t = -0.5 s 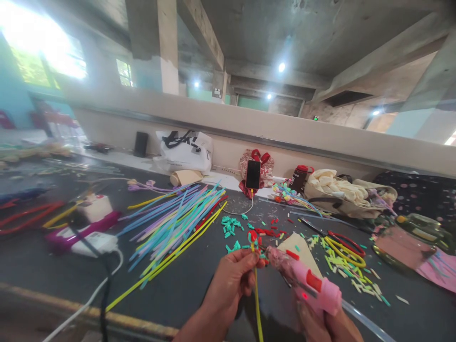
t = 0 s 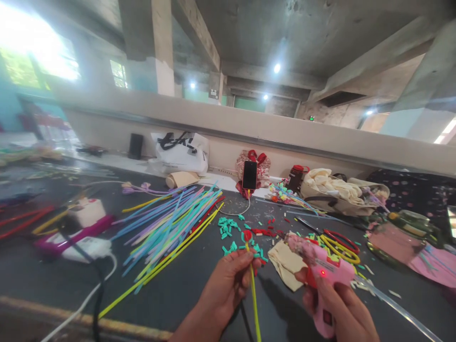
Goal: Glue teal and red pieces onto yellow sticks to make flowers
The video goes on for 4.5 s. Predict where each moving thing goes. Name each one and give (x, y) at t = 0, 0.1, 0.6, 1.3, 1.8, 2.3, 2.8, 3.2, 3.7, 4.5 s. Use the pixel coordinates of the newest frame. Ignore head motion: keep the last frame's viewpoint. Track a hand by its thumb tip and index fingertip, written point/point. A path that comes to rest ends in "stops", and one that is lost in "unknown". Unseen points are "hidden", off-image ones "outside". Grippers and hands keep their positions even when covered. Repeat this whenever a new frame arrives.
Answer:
yellow stick with red and teal flower: (253, 285) (252, 285) (254, 291) (253, 292) (256, 291) (255, 292) (251, 309) stops
pink hot glue gun: (324, 268) (327, 265) (325, 265) (313, 272) (313, 291) stops
left hand: (251, 253)/(253, 256) (250, 253)/(253, 254) (252, 255)/(253, 255) (252, 255)/(253, 255) (255, 261)/(258, 263) (260, 264)/(260, 281) (267, 276)/(270, 292) (270, 284)/(273, 299) stops
right hand: (316, 276)/(307, 279) (321, 272)/(314, 280) (321, 264)/(320, 270) (320, 278)/(326, 294) (266, 275)/(261, 264) (272, 275)/(263, 270) (288, 255)/(287, 263) (283, 266)/(284, 272) (282, 267)/(282, 274) (281, 268)/(282, 277)

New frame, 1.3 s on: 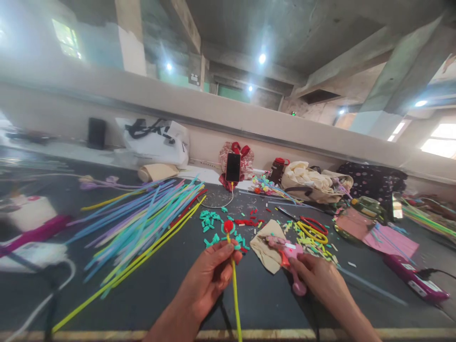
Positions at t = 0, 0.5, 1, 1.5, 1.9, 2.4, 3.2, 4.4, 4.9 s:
yellow stick with red and teal flower: (234, 280) (237, 280) (236, 280) (233, 296) (232, 300) (232, 301) (231, 300) (232, 297) (225, 279)
left hand: (234, 246)/(235, 246) (237, 252)/(240, 253) (241, 254)/(242, 269) (248, 264)/(250, 278) (251, 271)/(253, 285) (251, 270)/(252, 283) (252, 272)/(252, 284) (252, 271)/(251, 283) (235, 249)/(240, 255)
right hand: (296, 260)/(300, 273) (247, 263)/(242, 253) (253, 262)/(244, 259) (268, 243)/(267, 250) (263, 253)/(264, 259) (262, 255)/(262, 261) (261, 255)/(262, 263) (266, 248)/(257, 253) (261, 243)/(252, 234)

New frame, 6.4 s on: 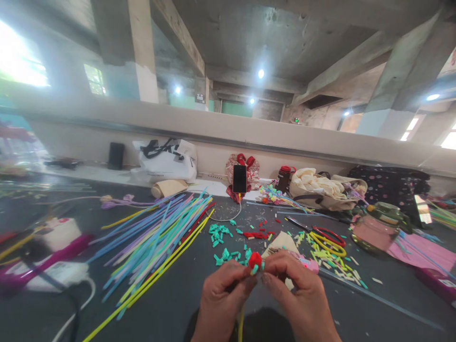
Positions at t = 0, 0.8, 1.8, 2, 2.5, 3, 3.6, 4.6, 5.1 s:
yellow stick with red and teal flower: (244, 302) (245, 302) (207, 311) (209, 312) (212, 312) (213, 310) (215, 303) (215, 301) (215, 305)
left hand: (253, 280)/(255, 286) (256, 280)/(260, 285) (211, 274)/(213, 276) (213, 278)/(217, 282) (218, 278)/(222, 289) stops
right hand: (264, 277)/(263, 285) (264, 276)/(265, 288) (259, 276)/(251, 281) (254, 272)/(252, 277) (257, 263)/(250, 253) (260, 262)/(248, 245) (262, 230)/(258, 228) (267, 215)/(268, 215) (269, 223)/(268, 225)

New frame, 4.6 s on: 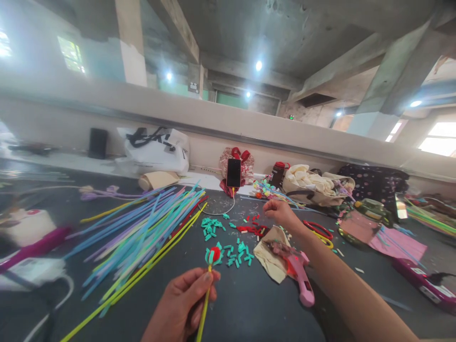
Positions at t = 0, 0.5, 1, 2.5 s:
yellow stick with red and teal flower: (207, 295) (206, 300) (203, 300) (222, 298)
left hand: (212, 275)/(214, 285) (210, 273)/(216, 284) (206, 272)/(214, 283) (223, 269)/(229, 303)
right hand: (260, 210)/(261, 210) (262, 218)/(260, 219) (265, 224)/(263, 224) (226, 274)/(227, 243)

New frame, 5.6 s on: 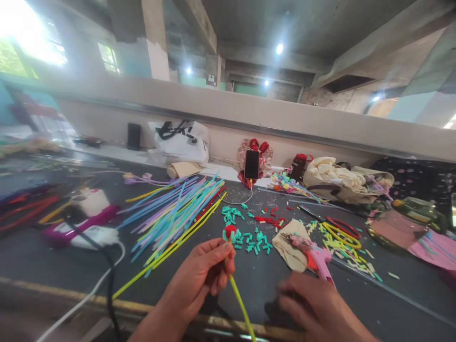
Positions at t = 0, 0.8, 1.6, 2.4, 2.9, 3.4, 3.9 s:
yellow stick with red and teal flower: (234, 284) (235, 284) (250, 285) (249, 288) (244, 281) (248, 279) (295, 285)
small teal piece: hidden hidden (254, 256) (258, 264) (254, 257) (259, 261) hidden
left hand: (232, 246)/(230, 261) (240, 254)/(240, 262) (255, 255)/(253, 267) (256, 261)/(253, 283) (252, 255)/(249, 274) (256, 257)/(251, 276) (307, 251)/(304, 256)
right hand: (281, 288)/(273, 288) (257, 232)/(253, 235) (255, 261)/(254, 262) (260, 263)/(258, 266) (256, 255)/(252, 261) (335, 261)/(330, 254) (321, 265)/(328, 281)

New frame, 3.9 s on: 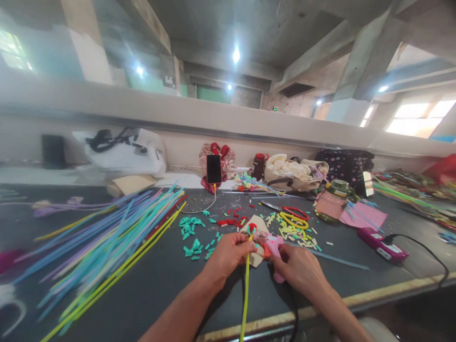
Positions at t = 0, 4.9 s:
yellow stick with red and teal flower: (247, 280) (209, 278)
left hand: (257, 245)/(255, 250) (209, 244)/(206, 250)

